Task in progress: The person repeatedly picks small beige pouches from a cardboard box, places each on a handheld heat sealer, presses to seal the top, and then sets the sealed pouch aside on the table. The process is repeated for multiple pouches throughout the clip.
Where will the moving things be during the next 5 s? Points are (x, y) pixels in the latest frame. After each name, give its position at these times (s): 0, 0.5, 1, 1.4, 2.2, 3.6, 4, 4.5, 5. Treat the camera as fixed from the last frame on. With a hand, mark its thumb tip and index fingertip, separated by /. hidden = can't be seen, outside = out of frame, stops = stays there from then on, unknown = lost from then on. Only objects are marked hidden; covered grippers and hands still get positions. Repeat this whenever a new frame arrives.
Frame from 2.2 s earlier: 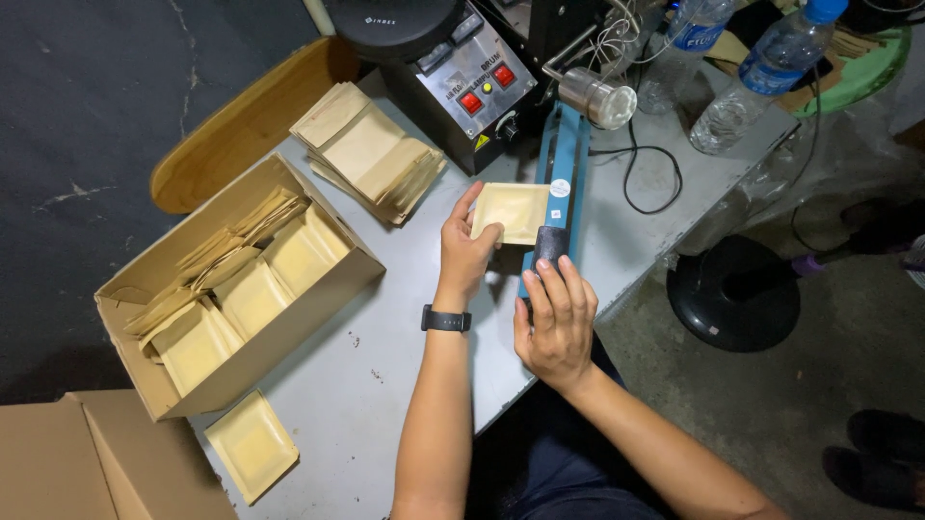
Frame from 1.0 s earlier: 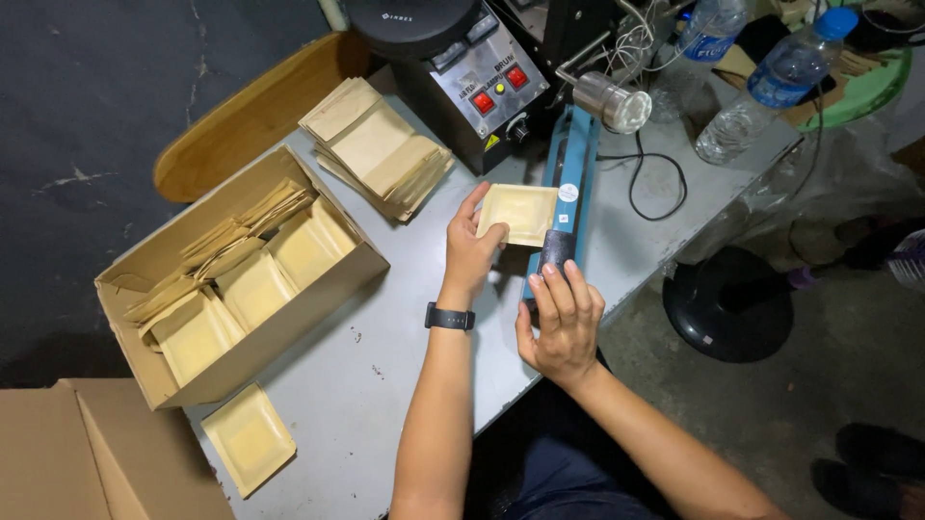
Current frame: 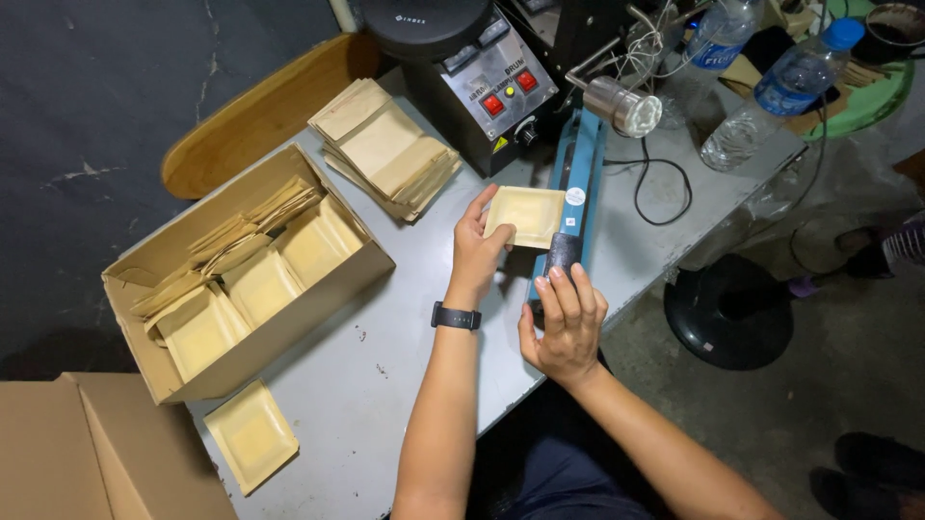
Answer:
small beige pouch: (525, 217) (524, 217) (523, 217) (525, 216) (444, 266) (413, 410) (407, 404) (241, 425) (245, 426)
left hand: (510, 232)/(494, 188) (509, 233)/(494, 189) (510, 228)/(493, 190) (514, 226)/(494, 190) (445, 292)/(413, 269) (422, 438)/(379, 431) (422, 441)/(380, 431) (272, 429)/(225, 439) (278, 426)/(225, 435)
right hand: (527, 306)/(538, 279) (528, 307)/(537, 280) (528, 308)/(536, 280) (526, 310)/(535, 282) (513, 316)/(548, 267) (425, 391)/(424, 398) (434, 396)/(423, 384) (424, 404)/(413, 386) (422, 404)/(411, 388)

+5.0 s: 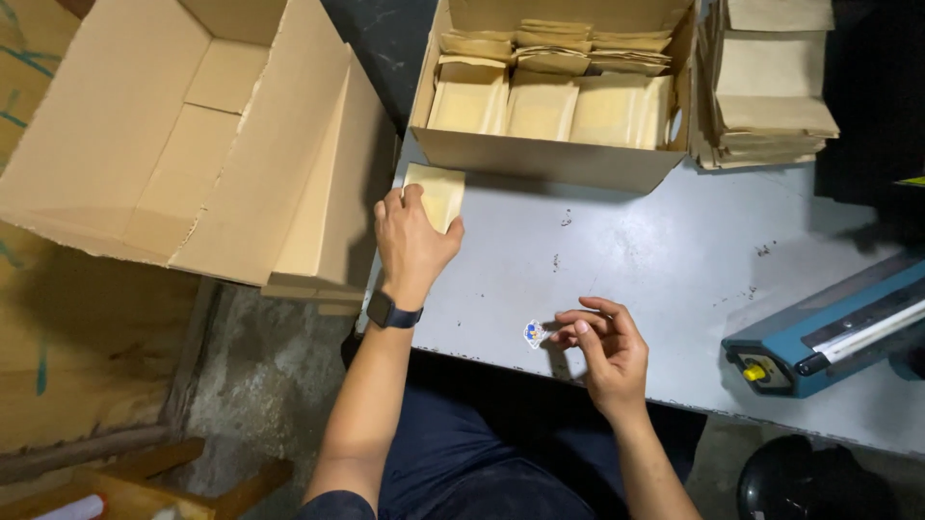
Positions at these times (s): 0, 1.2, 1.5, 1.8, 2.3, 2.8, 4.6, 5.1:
small beige pouch: (465, 101) (465, 101) (465, 101) (465, 101) (479, 102) (478, 93) (719, 253) (799, 277)
left hand: (454, 224)/(420, 194) (454, 219)/(418, 186) (461, 211)/(405, 171) (432, 164)/(400, 138) (469, 97)/(452, 84) (482, 98)/(462, 102) (719, 232)/(722, 206) (826, 256)/(816, 235)

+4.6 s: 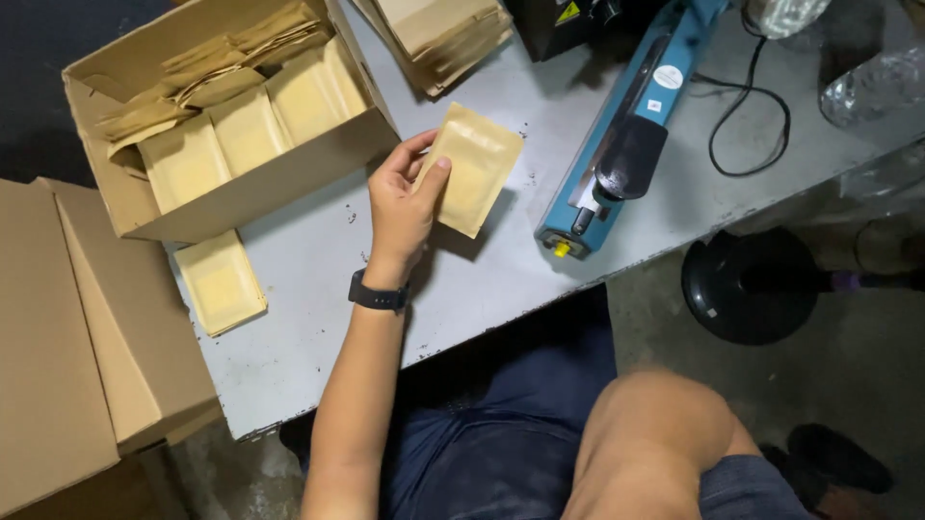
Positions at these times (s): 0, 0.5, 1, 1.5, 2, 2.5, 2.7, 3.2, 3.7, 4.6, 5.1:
small beige pouch: (467, 170) (530, 154) (576, 125) (572, 123) (569, 128) (563, 128) (563, 128) (566, 129) (564, 129) (564, 132) (568, 138)
blue heat sealer arm with black handle: (655, 104) (655, 104) (655, 104) (655, 104) (631, 122) (614, 136) (610, 141) (609, 146) (609, 145) (612, 143) (617, 144)
left hand: (443, 158)/(435, 132) (522, 130)/(513, 113) (563, 109)/(559, 99) (578, 119)/(554, 70) (578, 129)/(566, 87) (574, 130)/(551, 75) (573, 130)/(549, 74) (574, 133)/(550, 75) (576, 133)/(553, 76) (576, 133)/(551, 81) (558, 120)/(547, 93)

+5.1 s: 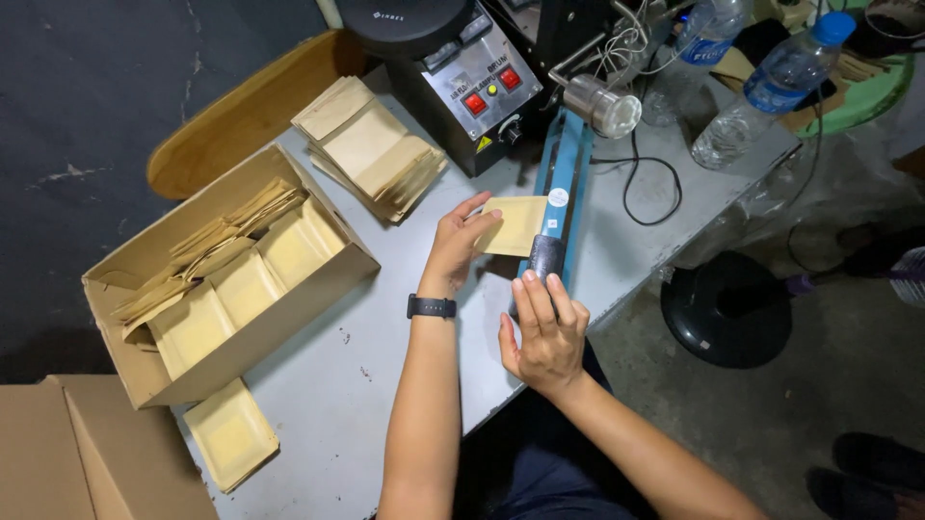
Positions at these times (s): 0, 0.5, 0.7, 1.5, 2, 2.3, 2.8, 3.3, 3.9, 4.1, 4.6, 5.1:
blue heat sealer arm with black handle: (554, 220) (554, 220) (554, 221) (558, 222) (561, 223) (564, 222) (560, 221) (556, 215) (559, 193) (558, 198) (553, 212) (552, 218)
left hand: (497, 215)/(484, 197) (493, 219)/(483, 202) (493, 220)/(483, 203) (496, 216)/(485, 200) (497, 215)/(486, 201) (495, 216)/(486, 201) (497, 219)/(485, 203) (498, 225)/(478, 196) (485, 233)/(476, 219) (493, 241)/(488, 214) (512, 226)/(504, 206) (513, 226)/(503, 207)
right hand: (504, 317)/(514, 282) (507, 315)/(511, 283) (506, 315)/(510, 283) (503, 314)/(508, 285) (500, 312)/(507, 283) (498, 312)/(505, 283) (499, 315)/(500, 281) (496, 320)/(507, 281) (497, 285)/(529, 241) (495, 290)/(525, 246) (501, 303)/(529, 262) (505, 310)/(526, 271)

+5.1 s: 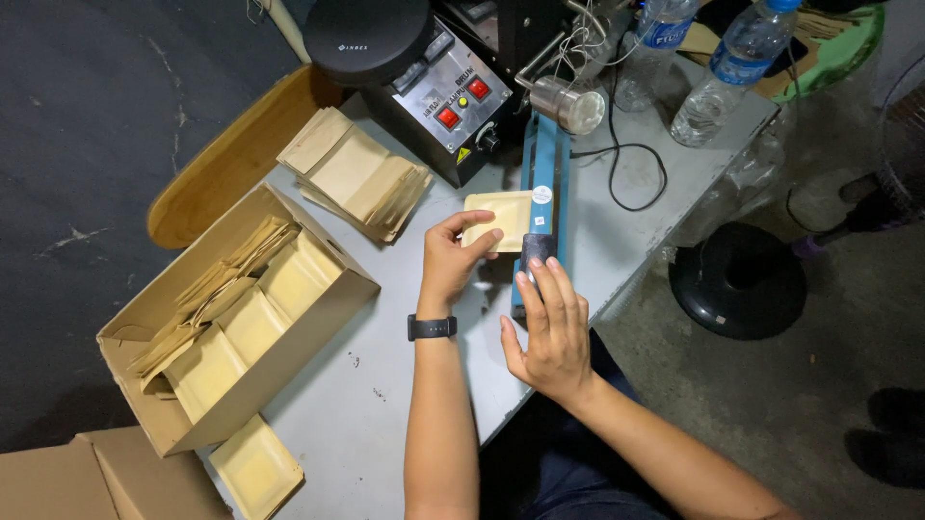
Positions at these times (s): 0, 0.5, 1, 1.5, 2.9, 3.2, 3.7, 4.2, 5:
small beige pouch: (497, 221) (495, 223) (495, 224) (494, 223) (502, 228) (502, 229) (503, 232) (505, 230) (444, 375)
blue heat sealer arm with black handle: (542, 217) (539, 217) (539, 220) (539, 221) (539, 221) (539, 221) (540, 223) (542, 223) (539, 236)
left hand: (502, 231)/(490, 213) (499, 234)/(487, 214) (499, 236)/(486, 216) (496, 235)/(487, 213) (479, 225)/(467, 207) (481, 226)/(469, 208) (484, 227)/(471, 210) (492, 234)/(473, 211) (442, 404)/(423, 390)
right hand: (504, 316)/(518, 275) (500, 319)/(518, 278) (503, 319)/(515, 281) (508, 316)/(515, 282) (509, 312)/(516, 284) (510, 311)/(515, 285) (512, 313)/(516, 286) (515, 314)/(518, 287) (480, 378)/(479, 329)

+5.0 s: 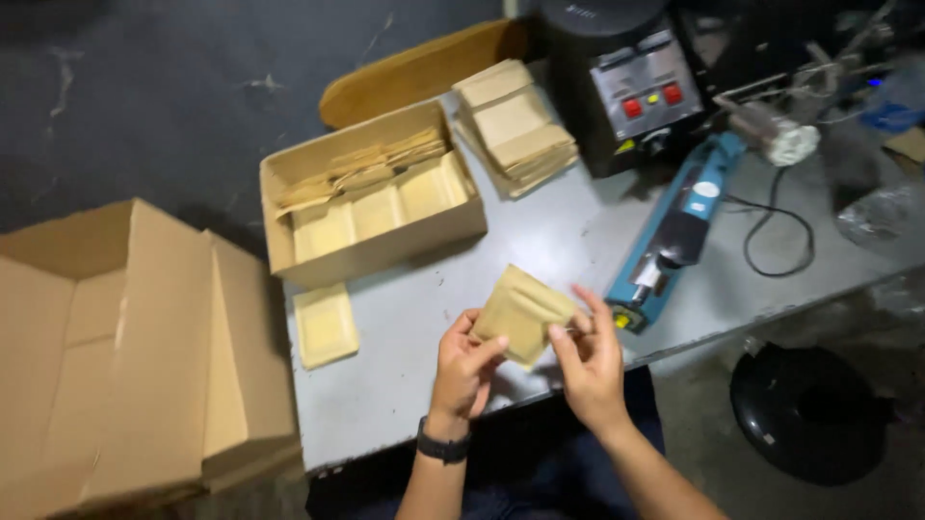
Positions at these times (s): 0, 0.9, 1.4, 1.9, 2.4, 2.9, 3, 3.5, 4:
small beige pouch: (522, 313) (467, 382) (473, 351) (372, 326) (320, 315) stops
left hand: (506, 338)/(492, 320) (431, 347)/(442, 361) (488, 367)/(453, 349) (398, 342)/(359, 327) (349, 321)/(306, 314) (345, 320)/(305, 314) (345, 320)/(304, 314) (326, 290)/(279, 290) (281, 208)/(291, 208)
right hand: (555, 329)/(572, 290) (482, 339)/(486, 367) (500, 325)/(497, 350) (495, 329)/(483, 324) stops

